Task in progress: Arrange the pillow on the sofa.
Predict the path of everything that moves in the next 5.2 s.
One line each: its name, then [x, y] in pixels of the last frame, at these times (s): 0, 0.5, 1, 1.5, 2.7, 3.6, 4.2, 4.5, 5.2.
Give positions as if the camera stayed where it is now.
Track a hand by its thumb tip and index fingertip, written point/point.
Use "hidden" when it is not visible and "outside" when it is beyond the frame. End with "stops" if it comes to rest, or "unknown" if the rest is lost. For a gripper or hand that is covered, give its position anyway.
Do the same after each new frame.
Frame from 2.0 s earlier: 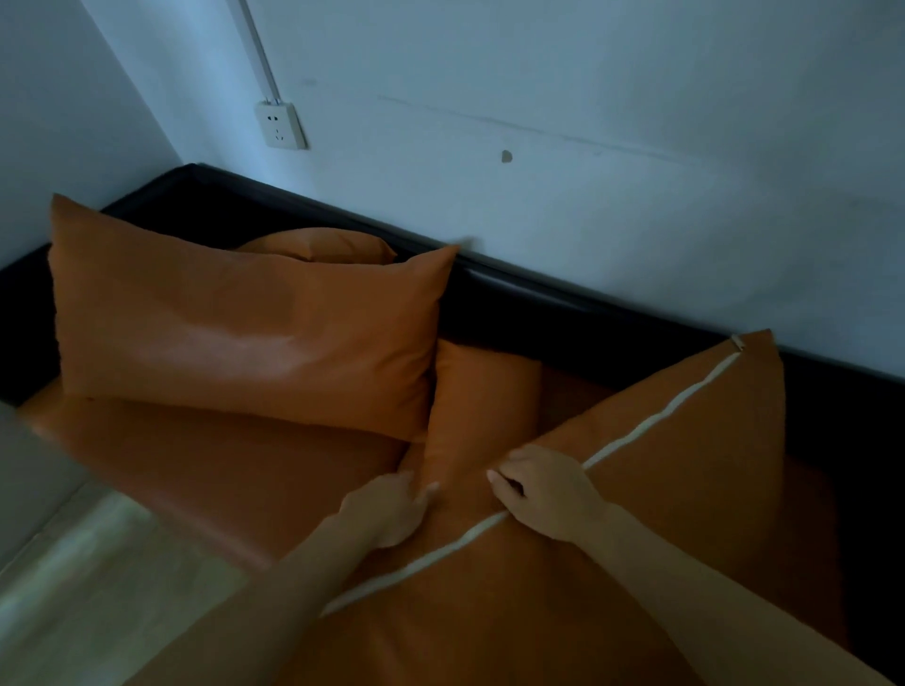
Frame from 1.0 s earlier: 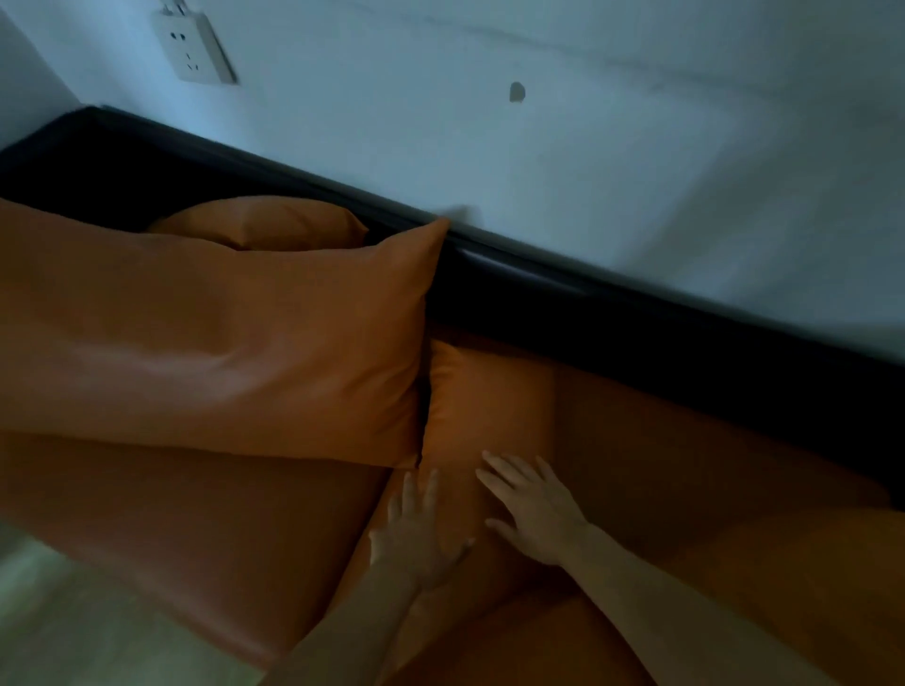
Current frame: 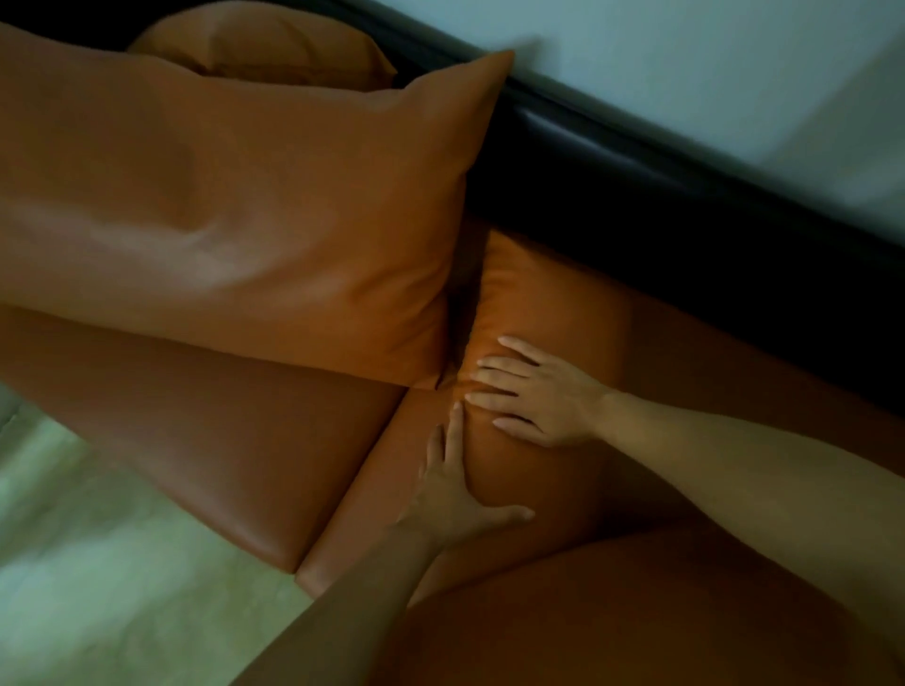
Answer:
small orange pillow: [534, 413] [587, 399] [608, 413] [586, 390] [583, 361] outside outside hidden outside
left hand: [537, 519]/[460, 400] [559, 474]/[536, 370] [570, 436]/[597, 378] [530, 410]/[556, 338] [527, 377]/[519, 325] [856, 243]/[753, 140] outside outside outside
right hand: [494, 415]/[470, 385] [564, 395]/[554, 360] [614, 398]/[618, 371] [590, 415]/[600, 343] [590, 369]/[577, 330] outside outside outside outside

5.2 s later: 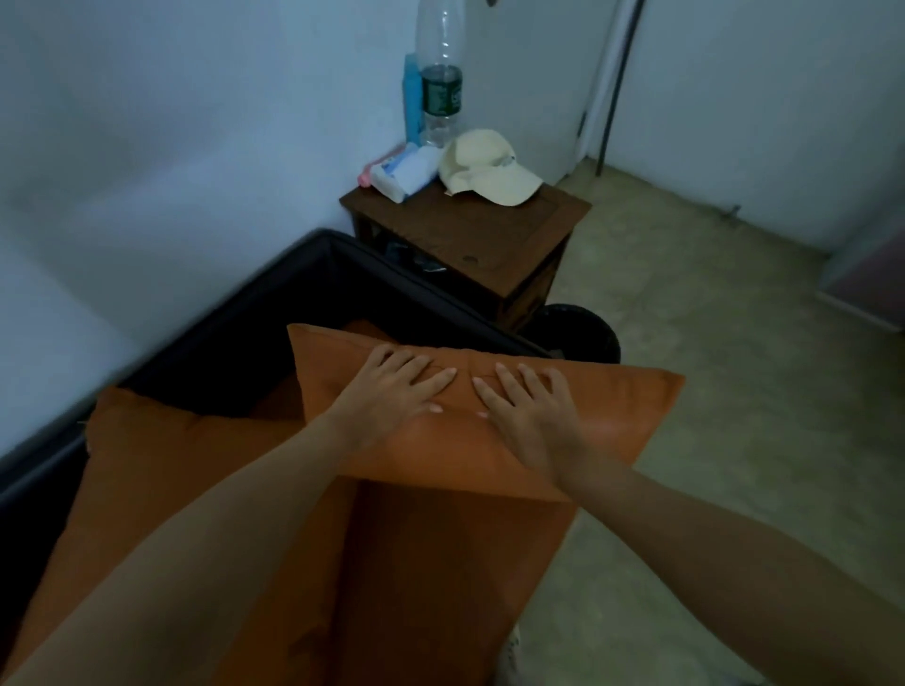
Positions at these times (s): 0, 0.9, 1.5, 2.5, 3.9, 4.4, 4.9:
small orange pillow: [474, 421] [471, 393] [467, 387] [475, 392] [346, 462] hidden hidden
left hand: [435, 405]/[435, 378] [434, 405]/[447, 362] [424, 438]/[443, 360] [422, 430]/[434, 367] outside/[9, 658] outside outside
right hand: [491, 415]/[494, 398] [463, 429]/[463, 394] [458, 445]/[456, 389] [465, 464]/[449, 400] [110, 678]/[109, 623] outside outside

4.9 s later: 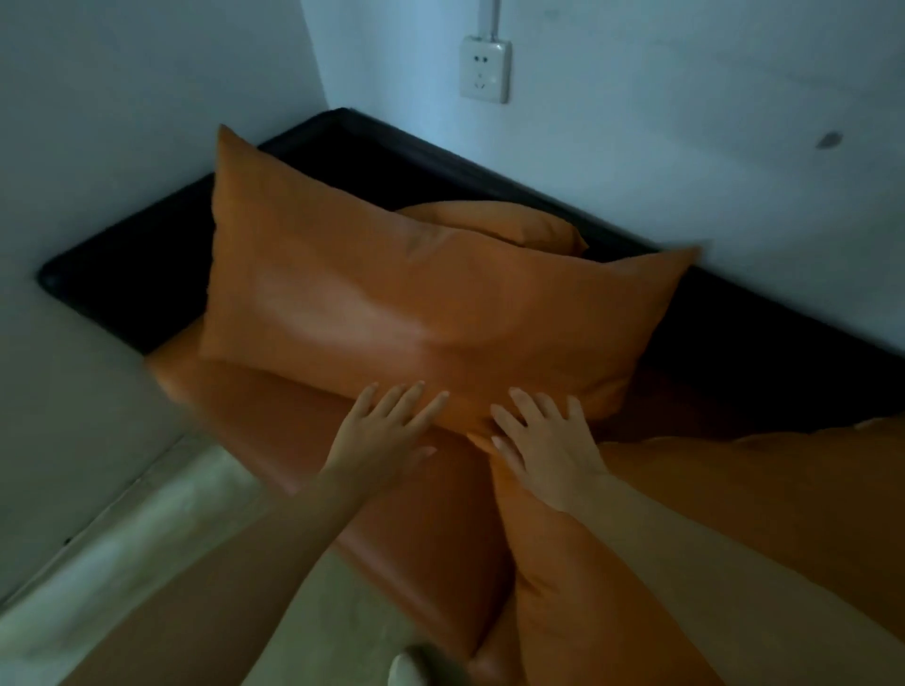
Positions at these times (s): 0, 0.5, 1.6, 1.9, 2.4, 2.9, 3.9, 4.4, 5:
small orange pillow: [495, 226] [495, 226] [475, 234] [477, 241] [465, 234] [463, 190] [415, 183] [401, 193] [397, 197]
left hand: [428, 455]/[436, 392] [368, 355]/[370, 295] [449, 217]/[451, 201] [450, 224]/[459, 192] [440, 230]/[451, 178] [439, 168]/[457, 141] [381, 146]/[416, 125] [379, 119]/[394, 106] [357, 182]/[365, 131]
right hand: [499, 434]/[503, 414] [414, 343]/[421, 314] [477, 230]/[482, 209] [469, 235]/[484, 204] [478, 188]/[481, 177] [497, 130]/[509, 140] [439, 182]/[456, 136] [446, 152]/[449, 129] [395, 181]/[408, 154]

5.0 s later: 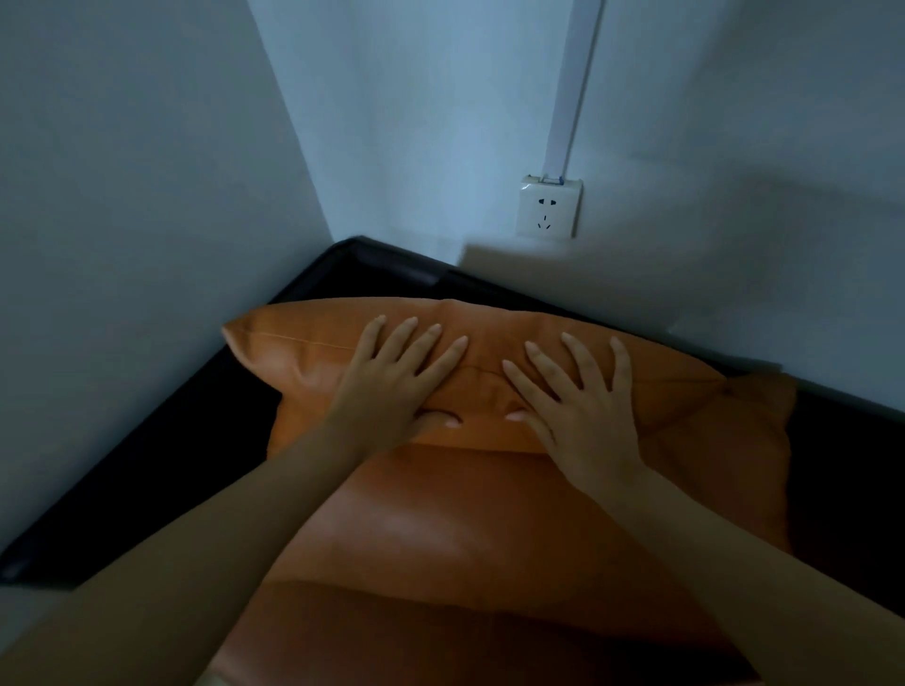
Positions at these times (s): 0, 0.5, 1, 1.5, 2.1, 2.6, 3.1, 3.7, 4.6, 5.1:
small orange pillow: [474, 379] [357, 383] [177, 473] [186, 479] [43, 536] [176, 481] [169, 483] [170, 479] [196, 469] [196, 469]
large plain orange pillow: [516, 523] [516, 523] [516, 523] [516, 523] [516, 523] [516, 523] [516, 523] [516, 523] [516, 523] [529, 475]
left hand: [460, 414]/[454, 339] [328, 364]/[335, 335] [137, 486]/[138, 451] [148, 507]/[149, 469] outside [160, 480]/[155, 460] [162, 498]/[148, 466] [202, 514]/[160, 462] [342, 512]/[330, 447] [427, 495]/[435, 388]
right hand: [512, 406]/[515, 361] [419, 357]/[400, 334] [210, 436]/[192, 430] [200, 450]/[187, 449] [87, 464]/[53, 459] [197, 434]/[185, 428] [179, 456]/[175, 429] [186, 450]/[175, 418] [390, 484]/[390, 449] [503, 447]/[531, 392]

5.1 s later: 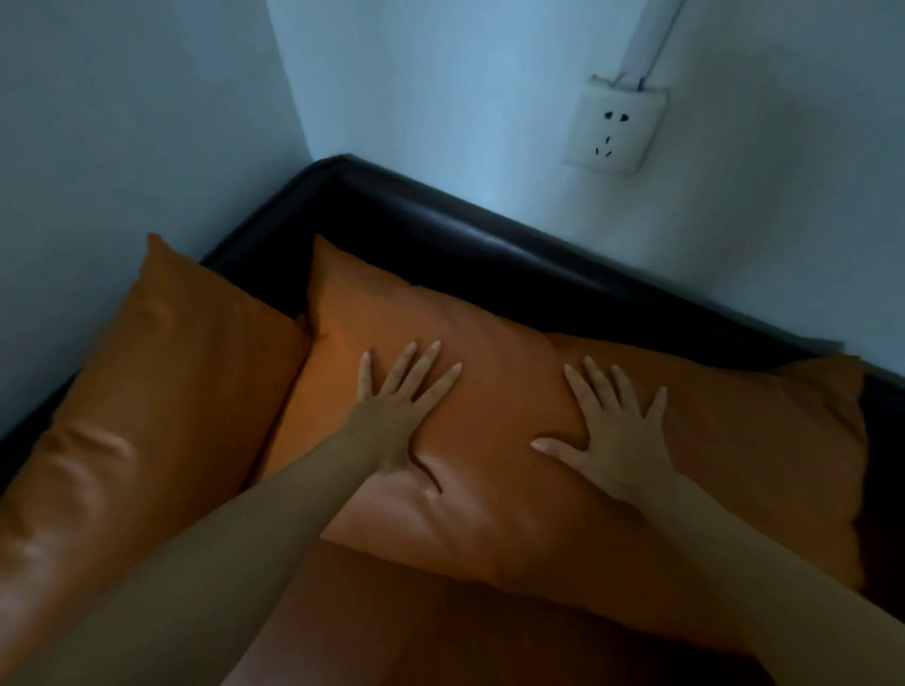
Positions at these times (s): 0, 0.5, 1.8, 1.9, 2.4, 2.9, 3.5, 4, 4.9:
small orange pillow: [134, 438] [134, 438] [134, 438] [134, 438] [132, 485] [135, 481] [153, 475] [146, 474] [164, 469]
large plain orange pillow: [552, 460] [577, 460] [470, 380] stops
left hand: [438, 490]/[452, 358] [478, 506]/[497, 374] [380, 462]/[372, 381] [337, 475]/[316, 391] [190, 572]/[126, 468] [169, 552]/[131, 465] [144, 509]/[160, 460] [125, 526]/[107, 478] [178, 520]/[119, 478]
right hand: [538, 438]/[567, 366] [601, 420]/[614, 442] [450, 439]/[455, 402] [387, 440]/[393, 401] [223, 516]/[147, 447] [214, 498]/[141, 448] [195, 467]/[177, 448] [177, 473]/[151, 419] [177, 448]/[198, 386]

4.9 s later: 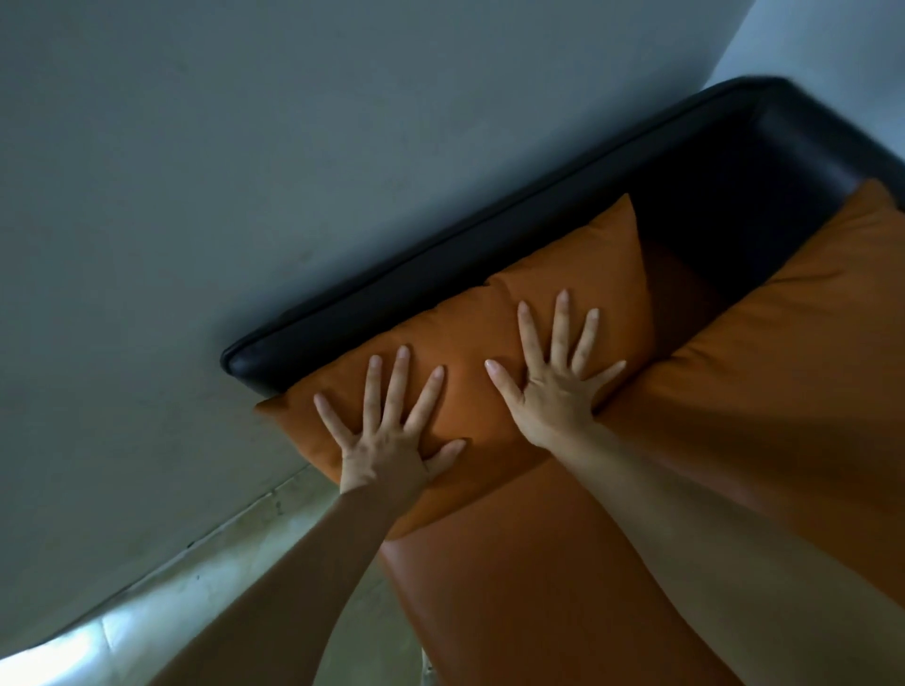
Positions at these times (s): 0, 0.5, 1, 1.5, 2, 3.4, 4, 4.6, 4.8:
small orange pillow: [467, 375] [466, 375] [600, 306] stops
large plain orange pillow: [806, 417] [806, 417] [806, 417] [806, 417] [806, 417] outside outside outside outside
left hand: [465, 436]/[431, 364] [480, 435]/[448, 361] [551, 495]/[553, 411] [865, 557]/outside outside outside outside outside outside
right hand: [488, 361]/[527, 304] [505, 386]/[523, 323] [635, 486]/[630, 416] outside outside outside outside outside outside

